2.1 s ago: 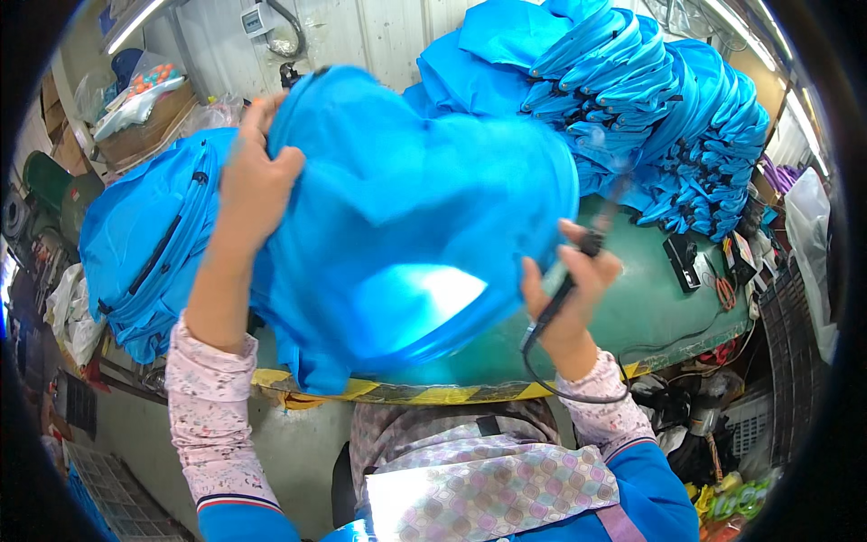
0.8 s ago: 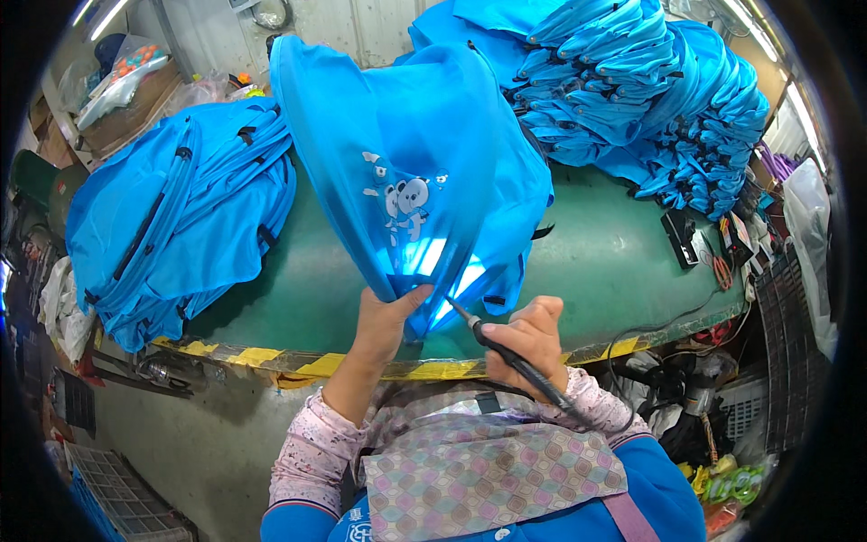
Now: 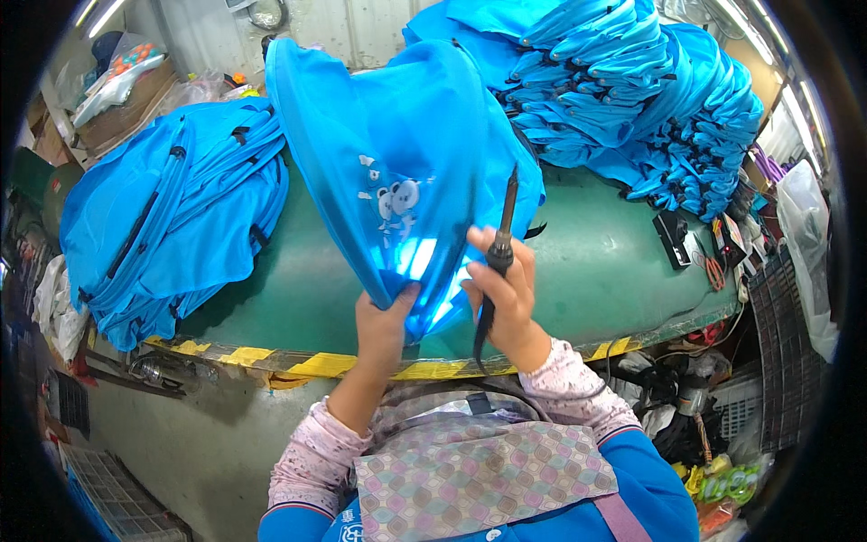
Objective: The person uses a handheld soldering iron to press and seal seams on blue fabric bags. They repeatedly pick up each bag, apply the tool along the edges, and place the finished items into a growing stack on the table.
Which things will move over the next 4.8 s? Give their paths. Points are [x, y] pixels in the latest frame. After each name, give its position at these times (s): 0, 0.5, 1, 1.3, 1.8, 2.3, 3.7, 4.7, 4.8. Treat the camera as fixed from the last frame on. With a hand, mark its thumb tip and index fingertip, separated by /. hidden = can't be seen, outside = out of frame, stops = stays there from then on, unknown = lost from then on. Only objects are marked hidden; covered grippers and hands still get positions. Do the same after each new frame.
black soldering iron: [499, 257] [480, 276] [458, 333] [539, 263] [500, 163] [594, 206] [531, 214] [511, 182] [516, 183]
blue fabric bag: [406, 176] [428, 173] [434, 167] [428, 162] [538, 48] outside [500, 35] stops
blue fabric bag: [165, 206] [165, 206] [165, 206] [165, 206] [165, 206] [165, 206] [138, 141] [364, 196] [365, 195]
left hand: [413, 283]/[405, 273] [421, 285]/[410, 280] [422, 279]/[407, 279] [417, 276]/[402, 269] [445, 273]/[411, 220] [537, 14]/outside [117, 111]/[101, 108] [427, 306]/[423, 307] [429, 298]/[427, 297]
right hand: [457, 285]/[466, 263] [456, 294]/[461, 277] [442, 320]/[440, 307] [516, 264]/[519, 248] [445, 178]/[503, 134] [557, 216]/[590, 199] [494, 245]/[516, 214] [458, 212]/[504, 175] [462, 211]/[507, 176]

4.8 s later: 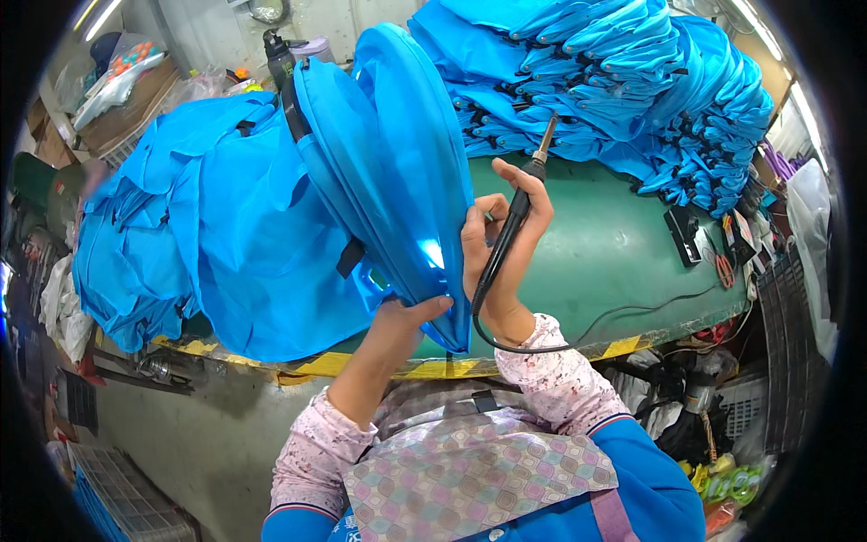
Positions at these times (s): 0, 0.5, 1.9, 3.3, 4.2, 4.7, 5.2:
black soldering iron: [530, 180] [557, 261] [530, 215] [478, 340] [575, 198] [727, 194] [539, 166]
blue fabric bag: [373, 190] [388, 183] [406, 191] [412, 185] [407, 190] [395, 185] [352, 206]
left hand: [439, 296]/[437, 295] [450, 295]/[452, 271] [428, 303]/[429, 281] [438, 288]/[423, 269] [341, 235]/[299, 201] [189, 105]/[210, 24] [420, 409]/[399, 372]
right hand: [473, 209]/[519, 173] [528, 276]/[543, 253] [493, 238]/[503, 218] [457, 332]/[459, 316] [523, 215]/[551, 194] [625, 202]/[712, 184] [479, 201]/[511, 170]

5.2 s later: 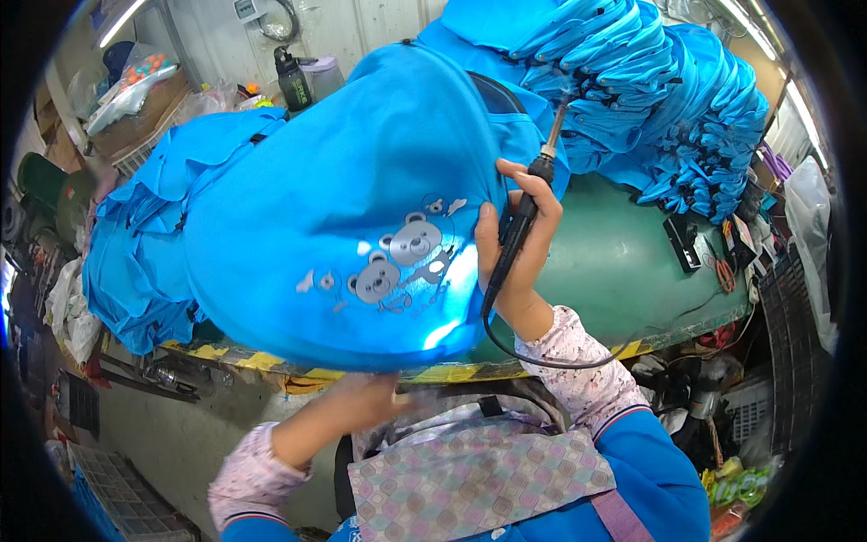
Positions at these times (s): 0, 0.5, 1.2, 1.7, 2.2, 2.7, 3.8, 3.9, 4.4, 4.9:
black soldering iron: [538, 178] [532, 301] [494, 348] [511, 322] [520, 268] [482, 338] [584, 210] [567, 189] [600, 210] [613, 237]
blue fabric bag: [366, 217] [418, 193] [425, 189] [434, 188] [476, 184] [475, 179] [460, 171] [469, 168] [501, 7] [573, 17]
left hand: [427, 408]/[408, 374] [424, 288]/[419, 265] [440, 291]/[432, 269] [452, 297]/[441, 278] [449, 295]/[442, 287] [451, 288]/[436, 287] [439, 283]/[416, 265] [464, 286]/[428, 249] [515, 36]/[525, 7] [636, 51]/[644, 32]
right hand: [484, 210]/[512, 181] [508, 308]/[516, 283] [479, 346]/[483, 329] [484, 324]/[488, 302] [490, 284]/[500, 259] [469, 336]/[468, 319] [553, 208]/[580, 187] [525, 196]/[561, 170] [562, 222]/[593, 200] [589, 242]/[610, 225]

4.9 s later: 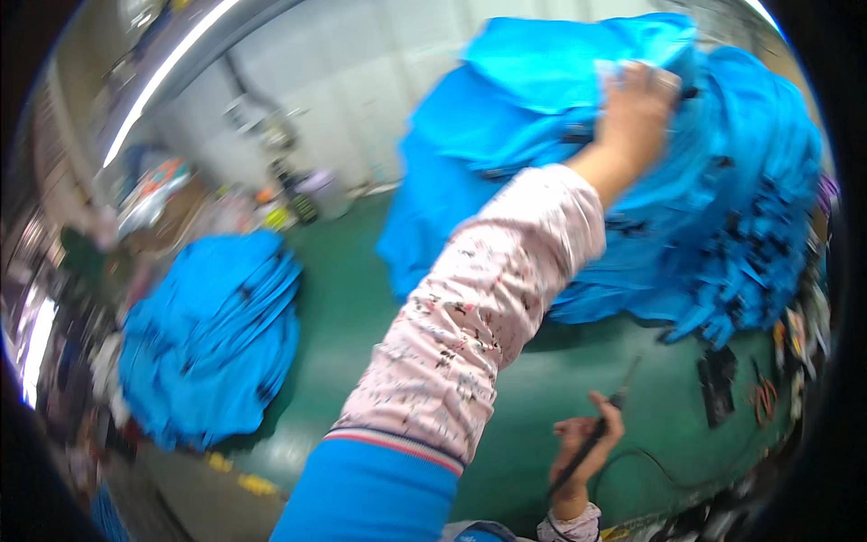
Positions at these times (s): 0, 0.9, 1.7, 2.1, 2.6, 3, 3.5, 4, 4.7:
black soldering iron: [604, 420] [549, 422] [504, 471] [481, 396] [446, 421] [456, 471] outside outside [431, 470]
blue fabric bag: [569, 88] [287, 413] stops
blue fabric bag: [210, 332] [214, 317] [290, 350] [307, 431] [354, 399] [390, 369] [384, 361] [393, 355] [400, 369]
left hand: [660, 127]/[667, 92] [293, 295]/[280, 265] [148, 322]/[164, 314] [271, 463]/[258, 447] [404, 503]/[410, 460] [404, 495]/[407, 466] [408, 482]/[410, 449] [415, 480]/[418, 449] [397, 485]/[397, 466]
right hand: [572, 426]/[604, 405] [525, 430]/[544, 406] [456, 489]/[518, 455] [421, 403]/[466, 376] [401, 418]/[436, 392] [395, 464]/[433, 463] outside [418, 533]/[418, 528] [407, 483]/[396, 475]

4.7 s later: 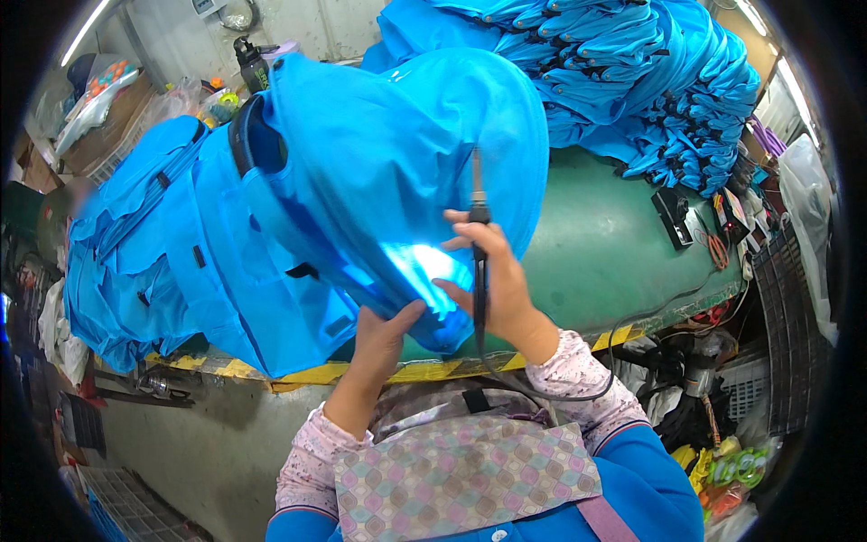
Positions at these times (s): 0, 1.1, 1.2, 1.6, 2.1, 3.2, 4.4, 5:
black soldering iron: [480, 230] [479, 341] [473, 339] [518, 280] [549, 180] [501, 185] [477, 355] [497, 327]
blue fabric bag: [393, 190] [409, 179] [410, 180] [411, 182] [389, 188] [352, 190] [401, 165] [402, 166]
left hand: [421, 300]/[412, 284] [433, 284]/[422, 273] [433, 285]/[421, 273] [432, 292]/[422, 278] [288, 169]/[243, 134] [407, 328]/[394, 302] [429, 286]/[412, 262] [428, 286]/[417, 266]
right hand: [444, 273]/[451, 234] [463, 337]/[461, 321] [458, 335]/[455, 320] [498, 288]/[507, 264] [511, 201]/[533, 175] [437, 216]/[480, 182] [463, 353]/[460, 340] [473, 327]/[477, 306]

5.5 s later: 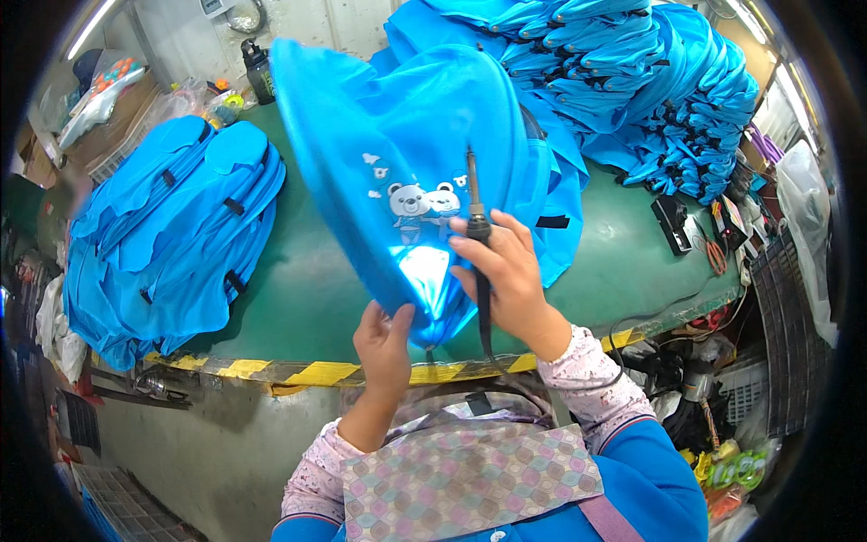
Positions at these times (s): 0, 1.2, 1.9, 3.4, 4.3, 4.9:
black soldering iron: [480, 237] [589, 207] [582, 192] [527, 215] [484, 194] [478, 204]
blue fabric bag: [420, 183] [447, 182] outside outside stops
blue fabric bag: [169, 230] [169, 230] [169, 230] [164, 213] [173, 168] [344, 203]
left hand: [413, 307]/[406, 294] [425, 292]/[410, 282] [464, 35]/outside [190, 171]/[177, 153] [88, 158]/[123, 146] [401, 354]/[378, 337]
right hand: [460, 272]/[453, 243] [548, 220]/[574, 199] [531, 204]/[576, 182] [497, 244]/[512, 213] [440, 242]/[458, 200] [417, 235]/[454, 208]

